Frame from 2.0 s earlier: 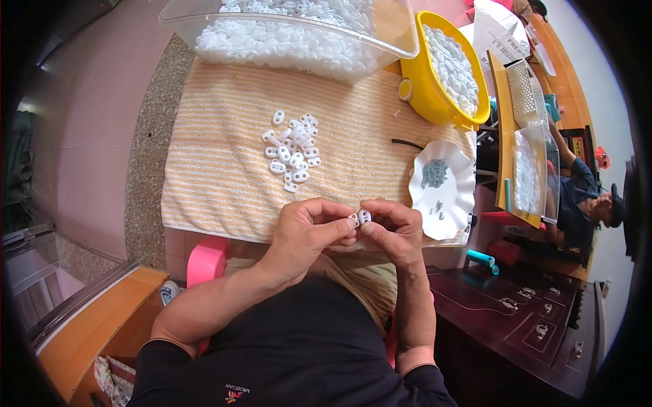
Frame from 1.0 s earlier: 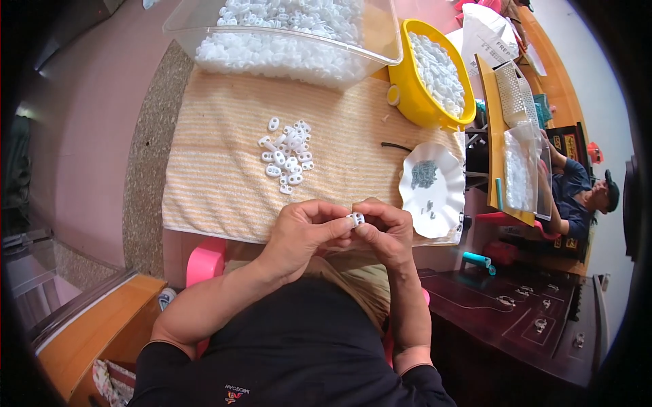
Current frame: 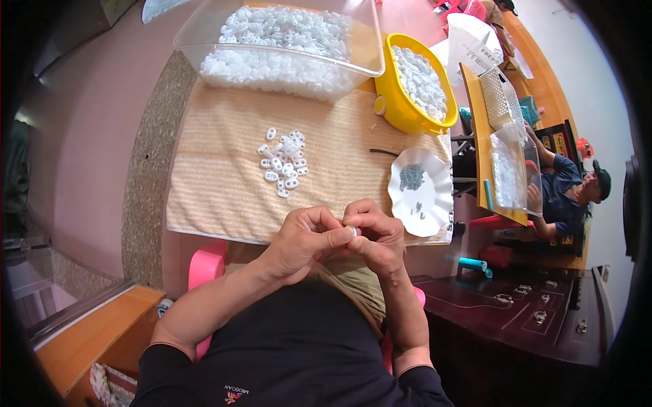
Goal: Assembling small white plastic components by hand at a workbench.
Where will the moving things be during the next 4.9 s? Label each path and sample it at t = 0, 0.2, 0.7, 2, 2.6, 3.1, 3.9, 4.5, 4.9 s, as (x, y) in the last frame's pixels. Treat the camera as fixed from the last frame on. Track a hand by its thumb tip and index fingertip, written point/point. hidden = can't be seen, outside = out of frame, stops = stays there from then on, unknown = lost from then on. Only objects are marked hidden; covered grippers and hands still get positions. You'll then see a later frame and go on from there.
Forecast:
small white plastic insert: hidden hidden hidden hidden (336, 205) (352, 225) (353, 229) (348, 224) (347, 222)
tiny metal spring: hidden hidden hidden hidden hidden hidden hidden (379, 217) (357, 220)
left hand: (346, 230)/(342, 232) (349, 229)/(347, 232) (344, 219)/(347, 218) (348, 223)/(348, 223) (326, 201)/(331, 204) (346, 227)/(349, 218) (348, 231)/(351, 223) (344, 226)/(348, 216) (342, 223)/(345, 216)
right hand: (348, 239)/(347, 222) (351, 241)/(350, 224) (439, 132)/(441, 121) (311, 175)/(310, 169) (344, 207)/(342, 202) (388, 217)/(387, 209) (415, 209)/(414, 203) (382, 218)/(381, 212) (361, 221)/(358, 215)

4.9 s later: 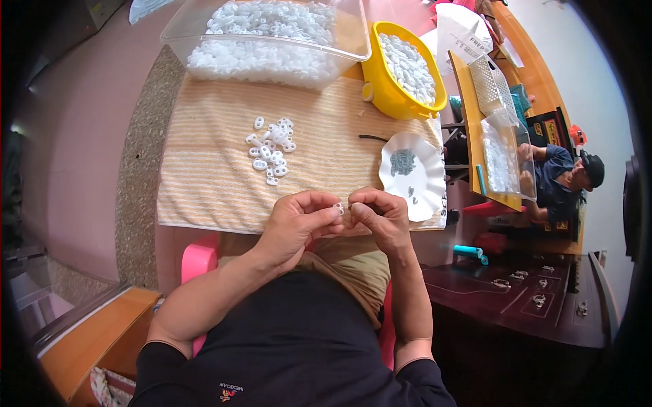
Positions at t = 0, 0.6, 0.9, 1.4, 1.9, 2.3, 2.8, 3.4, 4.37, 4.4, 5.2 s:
right hand: (354, 207)/(351, 202) (348, 208)/(345, 203) (347, 209)/(344, 205) (346, 212)/(343, 210) (348, 209)/(345, 207) (347, 212)/(342, 211) (350, 209)/(343, 204) (352, 209)/(349, 202) (298, 153)/(299, 143) (298, 154)/(300, 144) (339, 169)/(336, 161)

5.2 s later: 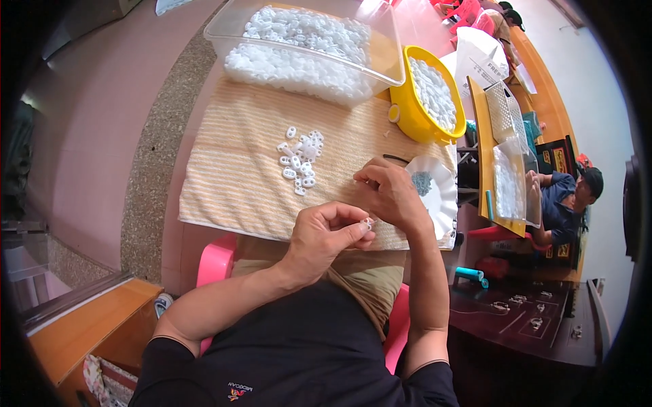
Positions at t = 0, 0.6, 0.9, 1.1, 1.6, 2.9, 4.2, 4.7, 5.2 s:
small white plastic insert: (368, 222) (365, 219) (361, 216) (356, 213) (348, 210) stops
white oval cord-lock shell: (359, 181) (355, 181) (355, 183) (357, 188) (361, 203) (357, 204) (359, 209) stops
left hand: (364, 225)/(367, 218) (360, 222)/(362, 215) (357, 219)/(359, 212) (352, 215)/(355, 208) (346, 211)/(348, 204) (342, 207)/(344, 201) (344, 210)/(345, 205) stops
right hand: (363, 185)/(361, 177) (359, 187)/(358, 177) (358, 189)/(357, 176) (361, 195)/(362, 179) (363, 209)/(360, 192) (360, 209)/(355, 194) (360, 214)/(355, 198) (359, 216)/(354, 199) (356, 219)/(350, 202)

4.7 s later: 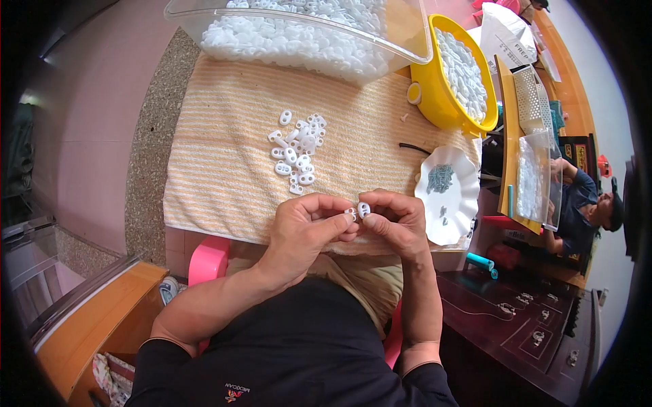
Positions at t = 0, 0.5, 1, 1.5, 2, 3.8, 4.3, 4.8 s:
small white plastic insert: (351, 214) (352, 213) (355, 213) (362, 217) (366, 232) hidden hidden hidden
white oval cord-lock shell: (364, 210) (360, 212) (363, 211) (370, 216) (372, 233) hidden hidden hidden
small bunch of white plastic parts: hidden hidden hidden hidden hidden hidden (324, 148) (340, 157)
left hand: (348, 215)/(351, 206) (350, 216)/(353, 208) (351, 214)/(352, 209) (357, 218)/(357, 214) (364, 236)/(359, 234) (372, 233)/(368, 234) (370, 228)/(366, 229) (365, 222)/(360, 225)
right hand: (365, 219)/(361, 198) (361, 223)/(356, 202) (364, 221)/(359, 200) (371, 224)/(365, 200) (369, 241)/(367, 219) (342, 158)/(341, 139) (333, 155)/(328, 142) (349, 163)/(351, 151)

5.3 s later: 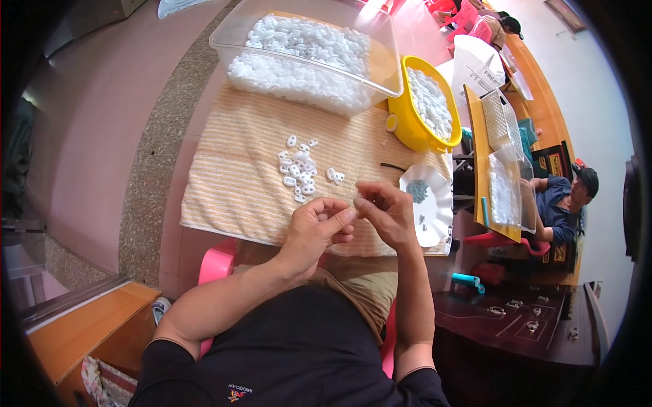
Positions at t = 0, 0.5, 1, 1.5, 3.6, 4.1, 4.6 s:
small white plastic insert: (358, 197) (356, 216) (364, 232) stops
left hand: (349, 211)/(349, 212) (349, 211)/(352, 216) (360, 232)/(362, 226) stops
right hand: (359, 199)/(358, 189) (359, 219)/(358, 215) (372, 234)/(367, 229) (433, 225)/(435, 218) (428, 229)/(428, 226) (426, 229)/(426, 225) (430, 225)/(429, 221)

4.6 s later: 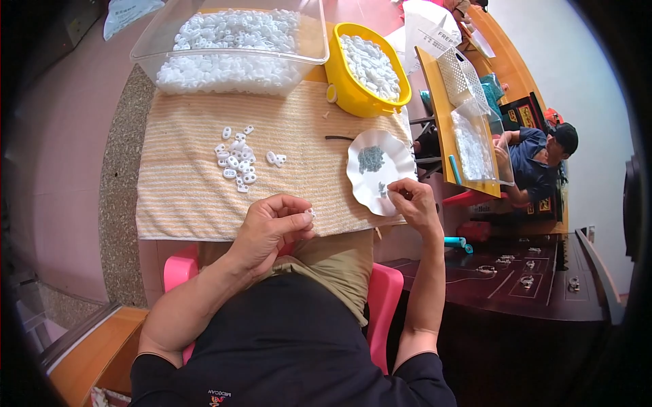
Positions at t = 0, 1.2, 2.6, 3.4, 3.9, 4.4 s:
tiny metal spring: (389, 191) (318, 212) stops
right hand: (394, 193)/(392, 188) (321, 212)/(318, 209) stops

